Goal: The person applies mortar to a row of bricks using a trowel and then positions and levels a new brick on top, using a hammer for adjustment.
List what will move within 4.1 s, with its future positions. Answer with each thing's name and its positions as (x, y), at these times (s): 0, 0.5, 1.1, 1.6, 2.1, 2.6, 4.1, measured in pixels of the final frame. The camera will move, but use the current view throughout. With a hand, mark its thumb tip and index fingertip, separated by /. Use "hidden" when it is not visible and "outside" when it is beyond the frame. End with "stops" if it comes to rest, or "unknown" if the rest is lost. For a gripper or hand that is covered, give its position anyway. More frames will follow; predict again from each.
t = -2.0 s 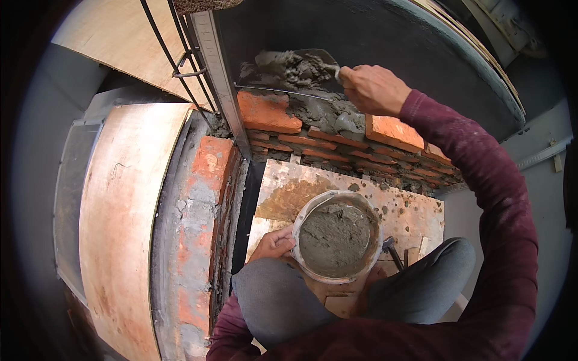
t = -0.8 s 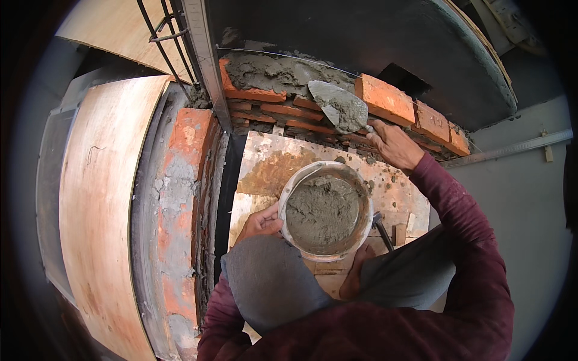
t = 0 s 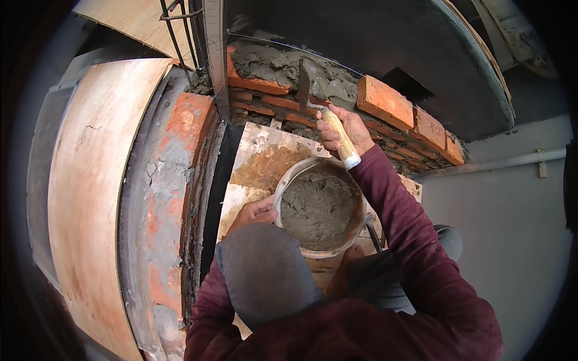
wooden-handled mason's trowel: (318, 106) (319, 113) (311, 88) (362, 175) (358, 193) (334, 233) (303, 103)
white bucket of mortar: (320, 207) (317, 209) (318, 208) (325, 201) (338, 209) (341, 209) (322, 204)
left hand: (276, 213)/(280, 198) (276, 212)/(282, 197) (278, 214)/(281, 196) (285, 189)/(288, 176) (303, 206)/(302, 184) (313, 217)/(313, 188) (319, 289)/(332, 254)
right hand: (332, 104)/(323, 114) (333, 114)/(328, 129) (325, 97)/(337, 103) (381, 193)/(382, 182) (378, 222)/(375, 206) (348, 249)/(344, 238) (319, 122)/(324, 132)

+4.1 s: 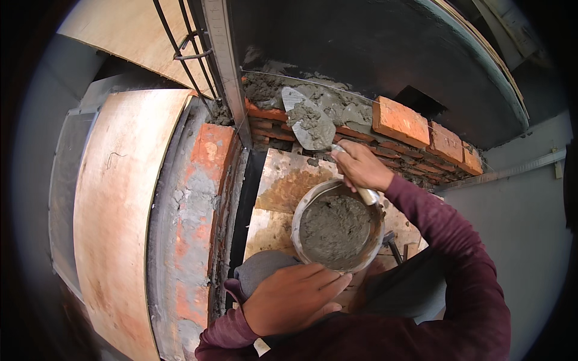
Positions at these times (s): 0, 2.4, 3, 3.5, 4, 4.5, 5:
wooden-handled mason's trowel: (318, 132) (375, 184) hidden hidden hidden (354, 233) (354, 233)
red clay brick: hidden hidden outside outside outside (499, 265) (486, 114)
left hand: (335, 309)/(347, 278) (317, 287)/(314, 273) (309, 167)/(305, 166) (324, 157)/(312, 151) (326, 127)/(319, 126) (468, 241)/(501, 215) (465, 142)/(506, 86)
right hand: (334, 150)/(340, 159) (388, 214)/(393, 210) (353, 229)/(351, 220) (390, 350)/(396, 355) outside (481, 289)/(506, 263) (504, 189)/(526, 136)

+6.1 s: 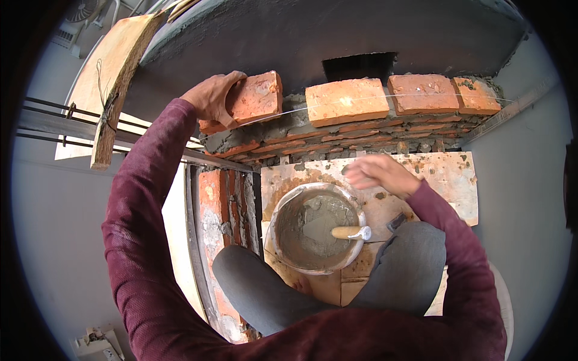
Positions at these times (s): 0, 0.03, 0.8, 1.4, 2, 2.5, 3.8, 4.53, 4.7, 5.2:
red clay brick: (244, 101) (246, 101) (257, 112) (266, 106) (270, 108) (268, 112) (268, 113) (268, 113) (265, 115) (264, 117)
hatchet-style hammer with dark handle: (396, 222) (396, 222) (396, 222) (396, 222) (396, 222) (396, 222) (281, 27) (275, 44) (262, 42) (240, 46)
left hand: (235, 123)/(245, 79) (237, 122)/(247, 77) (243, 169)/(234, 142) (272, 129)/(265, 95) (272, 126)/(272, 97) (271, 131)/(272, 99) (276, 132)/(274, 105) (277, 130)/(271, 112) stops
right hand: (363, 168)/(351, 168) (348, 151)/(334, 154) (279, 107)/(277, 108) (301, 122)/(301, 119) (426, 226)/(430, 226) (426, 228)/(430, 229) (246, 43)/(242, 25) (245, 66)/(258, 59) (226, 62)/(236, 57) (204, 63)/(206, 62)

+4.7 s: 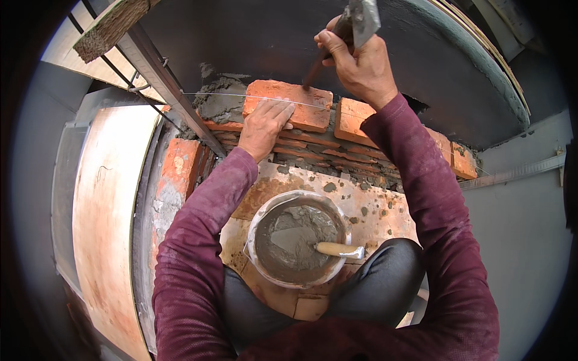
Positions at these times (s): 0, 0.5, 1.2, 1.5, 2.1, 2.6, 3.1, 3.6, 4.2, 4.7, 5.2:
hatchet-style hammer with dark handle: (341, 36) (321, 26) (326, 47) (300, 68) (302, 77) (300, 83) (300, 69) (301, 78) (301, 61) (303, 84) (353, 77)
left hand: (287, 122)/(292, 105) (290, 122)/(294, 106) (272, 121)/(263, 101) (272, 122)/(264, 103) (273, 120)/(265, 100) (269, 120)/(261, 101) (292, 128)/(286, 106) (290, 125)/(286, 108) (287, 122)/(286, 104) (285, 123)/(282, 105) (310, 126)/(264, 102)
right hand: (321, 32)/(328, 34) (302, 17)/(299, 17) (335, 60)/(344, 62) (313, 80)/(322, 80) (310, 88)/(322, 86) (313, 87)/(322, 83) (313, 78)/(323, 78) (309, 88)/(319, 87) (314, 73)/(323, 75) (316, 89)/(325, 87) (367, 73)/(373, 80)

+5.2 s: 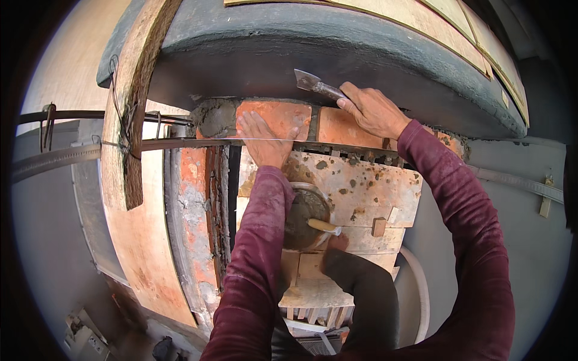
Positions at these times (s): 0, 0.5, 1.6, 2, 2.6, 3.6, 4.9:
hatchet-style hammer with dark handle: (329, 90) (304, 106) (311, 108) (280, 104) (266, 107) (390, 187) (361, 224)
left hand: (294, 127)/(252, 111) (297, 127)/(252, 111) (296, 129)/(254, 111) (287, 131)/(267, 152) (284, 124)/(282, 140) (280, 150)/(266, 144) (258, 130)/(259, 108)
right hand: (337, 99)/(347, 97) (315, 113)/(322, 109) (321, 115)/(327, 110) (292, 107)/(301, 104) (282, 113)/(286, 109) (390, 196)/(388, 180) (361, 235)/(365, 230)

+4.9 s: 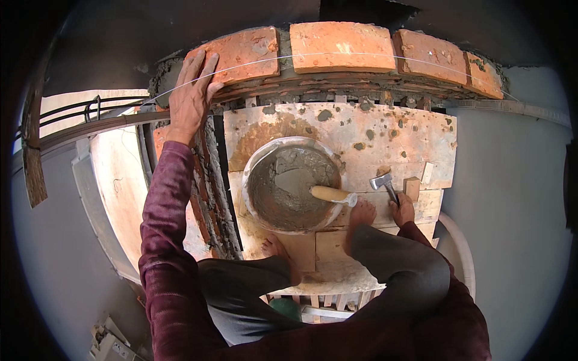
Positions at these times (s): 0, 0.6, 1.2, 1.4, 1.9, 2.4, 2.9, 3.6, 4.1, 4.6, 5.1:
wooden-handled mason's trowel: (314, 190) (311, 192) (285, 108) (302, 81) (351, 175) (298, 207) (301, 215) (313, 220) (322, 221) (272, 1) (262, 1)
white bucket of mortar: (294, 185) (294, 185) (294, 185) (294, 185) (294, 185) (293, 186) (301, 190) (308, 196) (296, 182) (295, 187) (295, 187)
hatchet-style hammer with dark handle: (389, 188) (379, 211) stops
left hand: (222, 80)/(216, 53) (203, 74)/(199, 57) (202, 73)/(201, 57) (205, 78)/(201, 60) (226, 93)/(209, 78) (277, 150)/(278, 138) (285, 154)/(280, 147) (294, 171)/(288, 162) (256, 135)/(262, 134) (275, 117)/(256, 90) (286, 81)/(260, 51)
right hand: (391, 202)/(395, 195) (339, 200)/(344, 183) (315, 123)/(330, 107) (327, 99)/(342, 87) (399, 200)/(407, 184) (334, 224)/(332, 203) (330, 243)/(334, 223) (331, 231)/(334, 218) (359, 229)/(354, 217) (349, 27)/(340, 3) (327, 14)/outside

